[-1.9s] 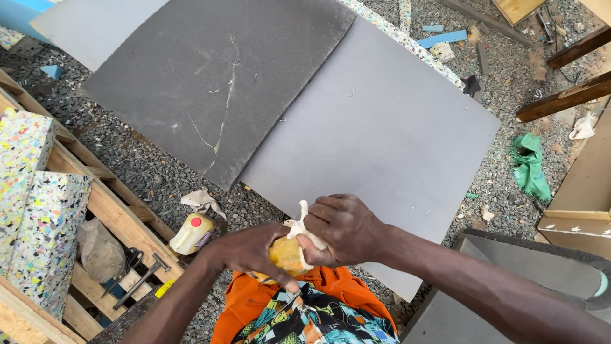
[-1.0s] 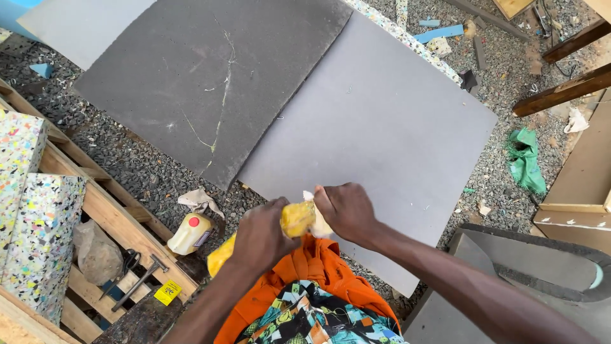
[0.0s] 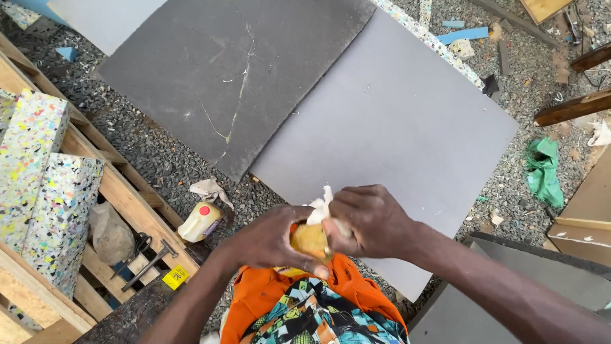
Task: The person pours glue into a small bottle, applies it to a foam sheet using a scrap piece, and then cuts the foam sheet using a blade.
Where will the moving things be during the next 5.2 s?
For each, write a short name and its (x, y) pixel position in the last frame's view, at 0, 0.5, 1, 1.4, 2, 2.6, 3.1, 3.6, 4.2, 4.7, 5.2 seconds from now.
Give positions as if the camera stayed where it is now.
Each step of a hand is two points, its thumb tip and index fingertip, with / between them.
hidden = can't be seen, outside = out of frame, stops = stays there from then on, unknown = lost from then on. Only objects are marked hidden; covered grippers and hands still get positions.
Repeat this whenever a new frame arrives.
small yellow glue bottle with blue cap: (305, 247) (271, 231) (304, 243) (264, 239) (315, 256) (299, 217) (294, 237) (262, 237) (263, 273) (258, 279) (245, 301)
white cloth scrap: (322, 208) (330, 228) (328, 206) (327, 225) (342, 224) (329, 205) (364, 213) (400, 173) (325, 185) (286, 178) (261, 215)
left hand: (325, 279)/(323, 230) (318, 236)/(312, 211) (319, 278)/(320, 219) (318, 232)/(310, 209) (332, 281)/(326, 251) (314, 230)/(298, 204) (309, 254)/(303, 238) (277, 259)/(272, 218) (279, 270)/(280, 231) (275, 273)/(293, 269) (260, 287)/(290, 303)
right hand: (324, 223)/(348, 228) (333, 198)/(348, 222) (328, 227)/(348, 224) (329, 198)/(342, 225) (343, 235)/(364, 231) (346, 190)/(342, 210) (399, 201)/(388, 195) (408, 176)/(421, 190) (325, 229)/(316, 226) (316, 224)/(297, 210) (313, 254)/(283, 229)

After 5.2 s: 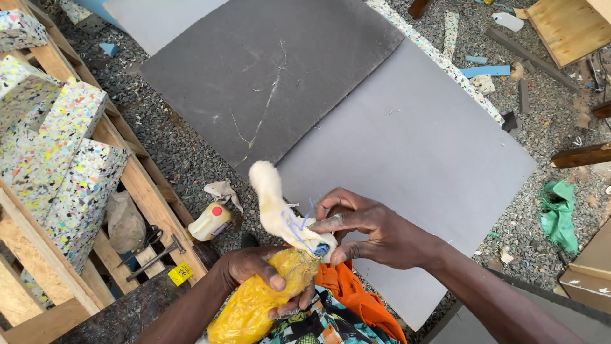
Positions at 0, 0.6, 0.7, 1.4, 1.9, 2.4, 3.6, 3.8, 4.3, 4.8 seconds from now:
small yellow glue bottle with blue cap: (264, 295) (266, 285) (266, 280) (236, 218) (255, 217) (268, 200) (204, 200) (195, 193) (182, 199) (182, 199)
white cloth scrap: (284, 215) (301, 219) (295, 220) (316, 226) hidden hidden hidden hidden hidden hidden
left hand: (280, 283)/(306, 303) (297, 279)/(311, 273) (300, 281)/(302, 273) (252, 231)/(244, 192) (269, 235)/(256, 197) (287, 208)/(281, 195) (230, 241)/(224, 248) (278, 259)/(289, 252) unknown
right hand: (335, 257)/(309, 229) (329, 245)/(316, 221) (328, 252)/(319, 229) unknown

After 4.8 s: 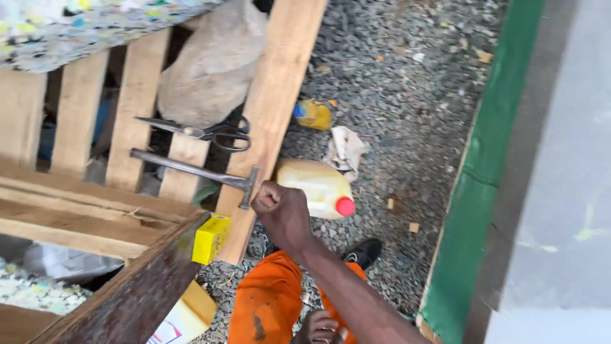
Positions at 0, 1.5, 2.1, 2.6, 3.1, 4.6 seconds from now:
dark grey foam sheet: (559, 172) outside outside outside outside outside
right hand: (259, 204)/(270, 215) (609, 232)/(588, 225) unknown

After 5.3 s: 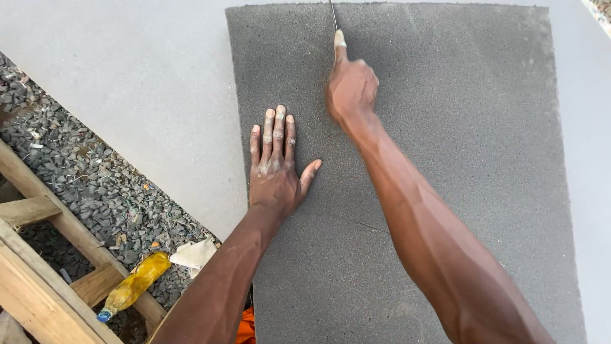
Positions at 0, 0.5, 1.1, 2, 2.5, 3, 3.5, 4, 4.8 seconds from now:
dark grey foam sheet: (406, 182) (406, 182) (406, 182) (406, 182) (406, 182) (408, 231) (408, 223) (419, 237) (417, 280)
long metal blade: (334, 19) (340, 19) (346, 19) (349, 87) (359, 116) (365, 127) (370, 194) (373, 251) (377, 288)
left hand: (321, 161)/(291, 117) (321, 160)/(291, 116) (322, 160)/(292, 116) (323, 159)/(291, 116) (283, 149)/(245, 154) (276, 149)/(256, 139) (266, 137)/(251, 140) (274, 165)/(237, 162) (286, 328)/(265, 307)
right hand: (343, 54)/(330, 72) (352, 27)/(343, 59) (355, 42)/(343, 75) (353, 126)/(350, 112) (365, 151)/(369, 128) (373, 159)/(370, 141) (374, 234)/(372, 218) (380, 295)/(379, 267) (384, 319)/(379, 313)

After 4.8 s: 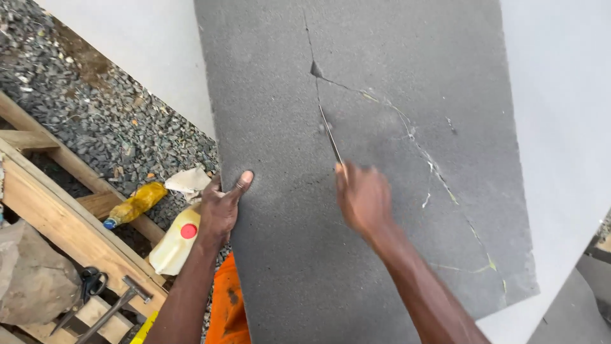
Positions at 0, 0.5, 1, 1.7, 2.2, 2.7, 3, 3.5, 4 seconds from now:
dark grey foam sheet: (368, 134) (363, 127) (367, 131) (365, 138) (367, 161) (363, 179) (371, 184) (363, 190) (363, 181)
long metal blade: (333, 143) (330, 151) (330, 156) (343, 231) (335, 206) (342, 230) (343, 238) (342, 273) (360, 342)
left hand: (253, 173)/(239, 173) (253, 163)/(242, 168) (240, 165)/(235, 166) (236, 181)/(230, 173) (269, 287)/(246, 268) (276, 282)/(256, 266) (279, 283)/(265, 269) (266, 285)/(254, 274) (259, 284)/(245, 258)
right hand: (339, 164)/(339, 171) (339, 176)/(339, 187) (332, 178)/(333, 187) (352, 260)/(356, 274) (340, 227)/(344, 234) (351, 260)/(355, 256) (346, 256)/(353, 256) (346, 302)/(349, 298) outside

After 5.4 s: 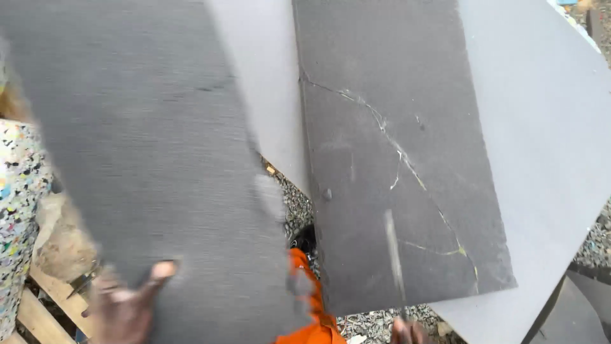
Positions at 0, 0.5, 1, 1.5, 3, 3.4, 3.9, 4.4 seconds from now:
dark grey foam strip: (153, 162) (354, 130) (373, 138) (369, 140) (370, 143) (362, 148) (359, 157) (356, 157)
long metal blade: (396, 268) (428, 219) (434, 229) (441, 228) (434, 227) (426, 221) (415, 219) (411, 229)
left hand: (166, 279)/(151, 261) (351, 224)/(338, 215) (361, 232)/(341, 223) (363, 242)/(332, 230) (358, 239)/(334, 226) (354, 236)/(336, 223) (312, 266)/(313, 265) (342, 279)/(315, 267)
right hand: (400, 304)/(394, 328) (418, 254)/(420, 258) (425, 264)/(430, 268) (430, 266)/(435, 263) (421, 262)/(427, 262) (416, 256)/(424, 253) (406, 258)/(423, 248) (401, 259)/(411, 256)

